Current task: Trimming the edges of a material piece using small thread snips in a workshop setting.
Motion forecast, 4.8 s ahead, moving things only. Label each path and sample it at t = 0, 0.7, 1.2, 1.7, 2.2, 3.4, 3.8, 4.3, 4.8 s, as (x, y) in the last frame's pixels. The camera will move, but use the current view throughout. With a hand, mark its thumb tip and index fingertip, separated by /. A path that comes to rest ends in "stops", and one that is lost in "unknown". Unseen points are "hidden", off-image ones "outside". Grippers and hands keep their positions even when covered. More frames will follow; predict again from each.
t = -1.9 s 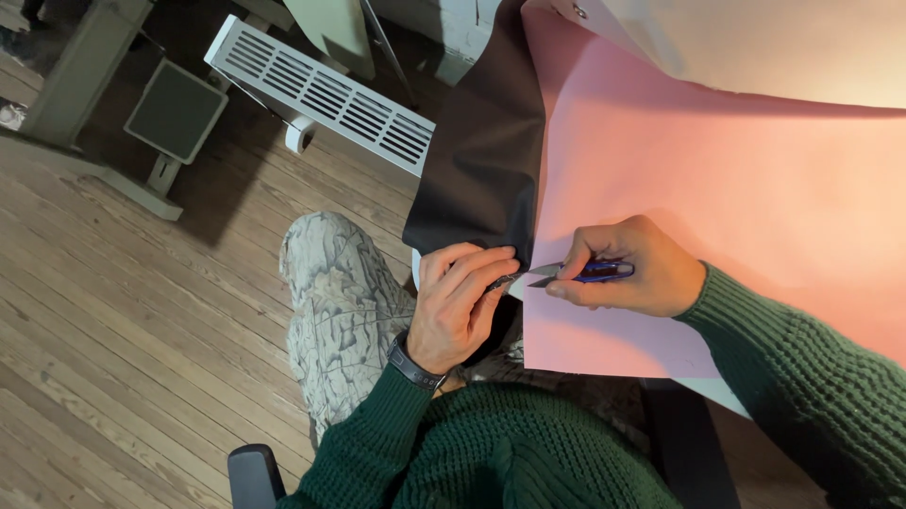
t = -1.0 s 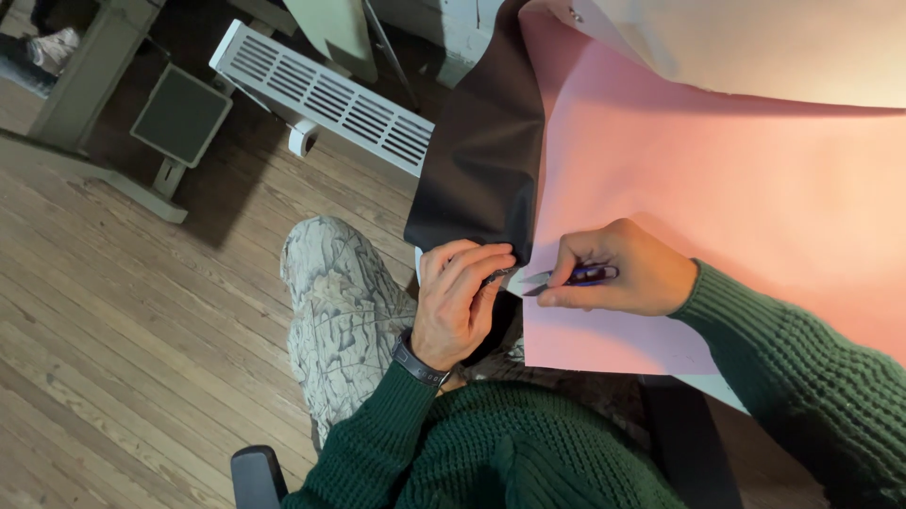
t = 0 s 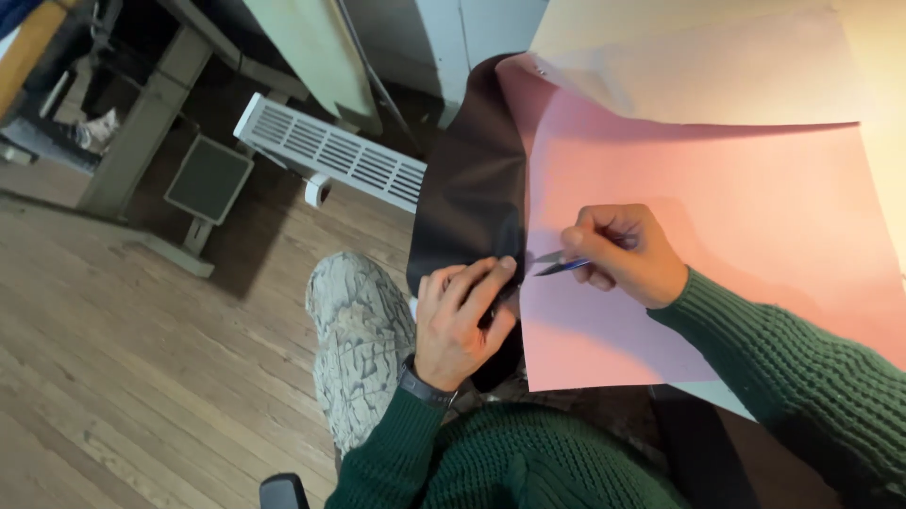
blue thread snips: (572, 260) (574, 260) (577, 257) (572, 259) (571, 262) (561, 235) (554, 222) (556, 232) (560, 225)
pink and black stitched material piece: (658, 212) (671, 214) (673, 215) (669, 217) (669, 219) (671, 209) (654, 199) (642, 200) (644, 200)
left hand: (511, 288)/(516, 262) (507, 279)/(521, 267) (503, 275)/(516, 265) (497, 274)/(514, 264) (495, 274)/(514, 265) (504, 272)/(519, 255) (488, 269)/(506, 250) (484, 259)/(499, 245) (480, 255)/(493, 240)
right hand: (567, 235)/(588, 265) (551, 238)/(573, 274) (558, 229)/(572, 268) (546, 238)/(571, 273) (549, 241)/(574, 274) (516, 238)/(546, 248) (525, 231)/(537, 248) (527, 234)/(547, 249) (531, 227)/(550, 243)

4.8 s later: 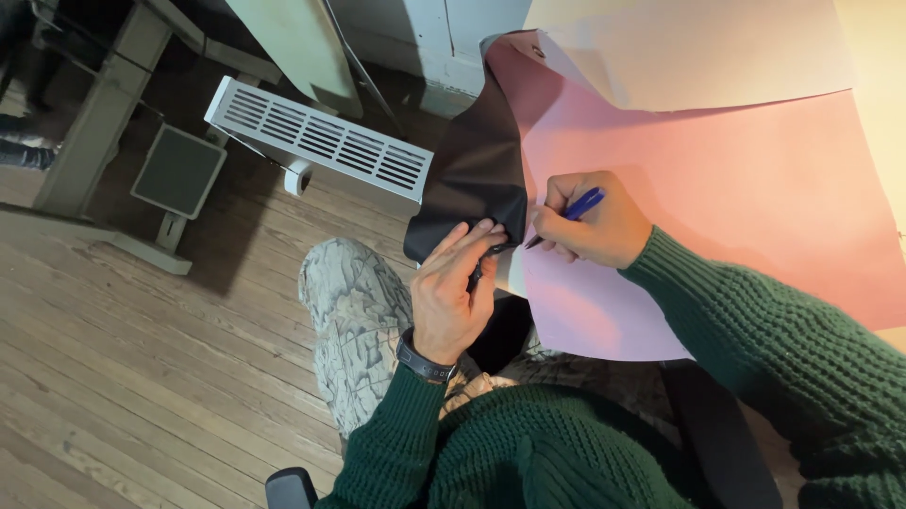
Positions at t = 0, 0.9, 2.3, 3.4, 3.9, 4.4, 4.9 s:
blue thread snips: (566, 215) (566, 213) (565, 207) (568, 194) (573, 192) (583, 199) (575, 208)
pink and black stitched material piece: (658, 184) (658, 187) (659, 187) (662, 186) (670, 193) (676, 213) (655, 216)
left hand: (490, 250)/(504, 234) (489, 244)/(500, 231) (483, 243)/(491, 232) (471, 242)/(487, 229) (465, 245)/(477, 224) (525, 241)/(525, 212) (525, 238)/(507, 245)
right hand: (537, 218)/(556, 234) (537, 211)/(557, 225) (536, 200)/(557, 218) (541, 191)/(559, 209) (542, 187)/(566, 208) (562, 203)/(574, 216) (552, 200)/(568, 211)

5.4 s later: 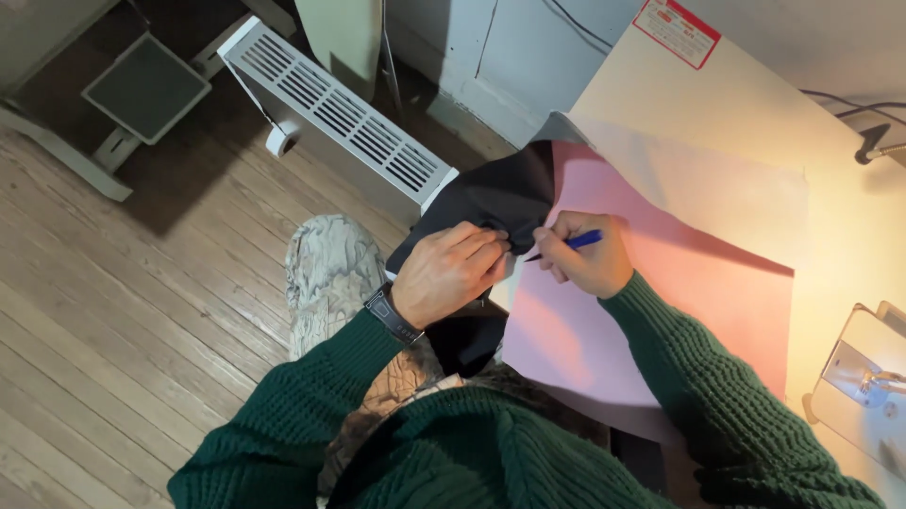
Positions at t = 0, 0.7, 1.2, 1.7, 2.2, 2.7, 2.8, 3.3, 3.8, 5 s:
blue thread snips: (565, 246) (569, 243) (578, 239) (580, 240) (572, 235) (570, 225) (571, 221) (569, 217) (574, 210) (581, 236)
pink and black stitched material piece: (623, 262) (624, 267) (637, 262) (645, 269) (647, 265) (650, 268) (649, 267) (646, 265) (645, 258) (680, 234)
left hand: (514, 252)/(501, 250) (503, 244)/(499, 243) (500, 242)/(499, 243) (492, 238)/(495, 239) (484, 231)/(489, 231) (513, 251)/(528, 226) (517, 245)/(522, 227) (504, 222)/(516, 214) (507, 210)/(516, 204) (539, 134)/(541, 81)
right hand: (541, 238)/(554, 260) (543, 232)/(559, 257) (556, 223)/(566, 248) (561, 222)/(570, 248) (549, 217)/(562, 248) (551, 212)/(560, 232) (549, 213)/(558, 231) (545, 208)/(559, 228) (556, 195)/(565, 221) (556, 240)/(569, 255)

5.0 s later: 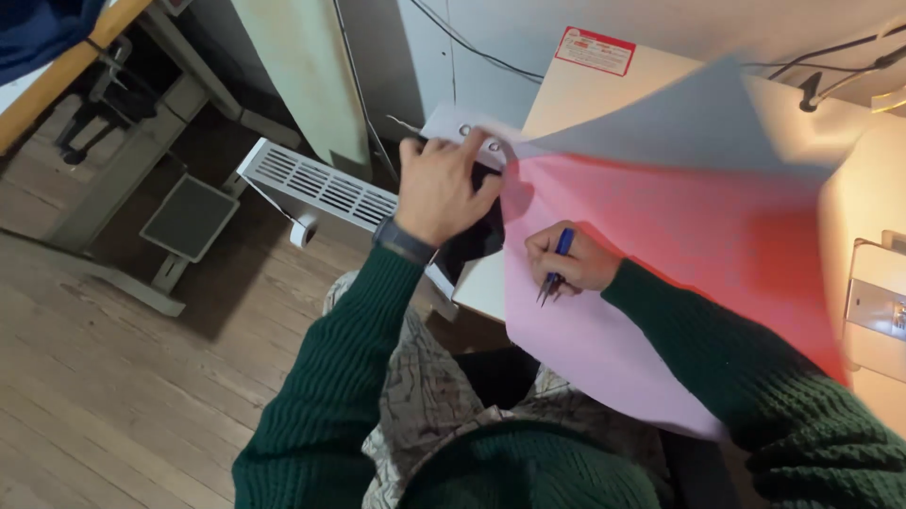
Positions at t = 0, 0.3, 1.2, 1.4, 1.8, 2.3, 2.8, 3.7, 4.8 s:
blue thread snips: (556, 264) (559, 285) (606, 220) (602, 220) (544, 244) (545, 239) (539, 251) stops
pink and black stitched material piece: (644, 247) (659, 239) (635, 262) (634, 265) (629, 274) (633, 275) (626, 282) stops
left hand: (498, 182)/(490, 138) (535, 124)/(559, 53) (504, 276)/(520, 233) (492, 280)/(502, 247) (497, 264)/(495, 251) (488, 260)/(483, 254) (489, 257)/(478, 252) (479, 254)/(475, 252) (469, 251)/(471, 250)
right hand: (534, 272)/(549, 284) (546, 289)/(560, 291) (597, 189)/(599, 216) (589, 190)/(595, 218) (520, 223)/(531, 246) (529, 235)/(539, 250) (528, 243)/(533, 255) (523, 239)/(527, 262) (525, 233)/(522, 261)

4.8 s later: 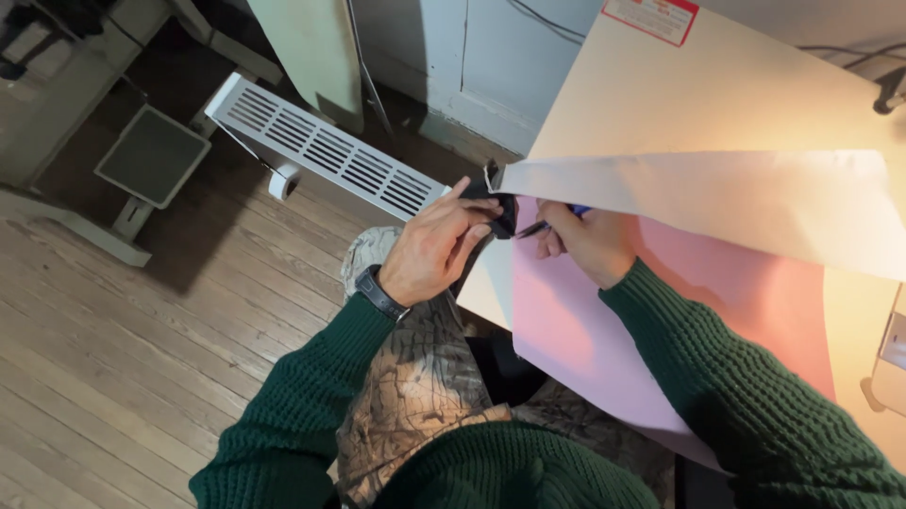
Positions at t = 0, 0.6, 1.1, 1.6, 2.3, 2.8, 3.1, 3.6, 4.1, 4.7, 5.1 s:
blue thread snips: (553, 221) (553, 218) (555, 213) (552, 216) (558, 214) (562, 209) (556, 213) (549, 222) (557, 207) (573, 206) (558, 209)
left hand: (487, 222)/(488, 221) (488, 223)/(489, 223) (479, 220)/(484, 221) (480, 217)/(487, 218) (476, 217)/(486, 219) (473, 212)/(483, 213) (474, 211)/(484, 213) (466, 206)/(479, 206) (465, 204)/(480, 206) (475, 208)/(477, 209) (467, 210)/(475, 210)
right hand: (545, 204)/(539, 234) (543, 207)/(536, 234) (545, 195)/(537, 232) (539, 205)/(531, 228) (542, 200)/(547, 218) (543, 190)/(548, 210) (534, 198)/(544, 213) (531, 210)/(543, 226) (534, 192)/(547, 211) (545, 184)/(569, 207) (541, 184)/(564, 210)

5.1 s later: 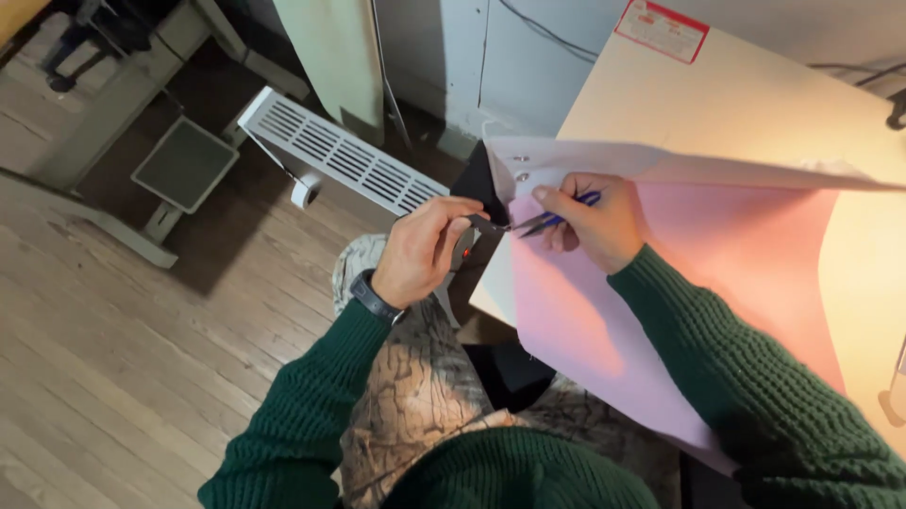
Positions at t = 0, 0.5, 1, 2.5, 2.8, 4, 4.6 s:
blue thread snips: (556, 213) (550, 210) (549, 204) (556, 201) (558, 191) (566, 267) (546, 301)
pink and black stitched material piece: (653, 266) (652, 259) (654, 253) (659, 260) (642, 261) (655, 337) (657, 349)
left hand: (466, 213)/(474, 214) (456, 213)/(470, 214) (441, 208)/(461, 209) (471, 236)/(451, 227) (504, 220)/(452, 193) (500, 276)/(497, 302) (503, 278)/(497, 302)
right hand: (539, 189)/(563, 214) (530, 195)/(551, 219) (545, 164)/(546, 204) (550, 186)/(558, 196) (541, 197)/(537, 184) (571, 265)/(561, 282) (558, 294)/(557, 303)

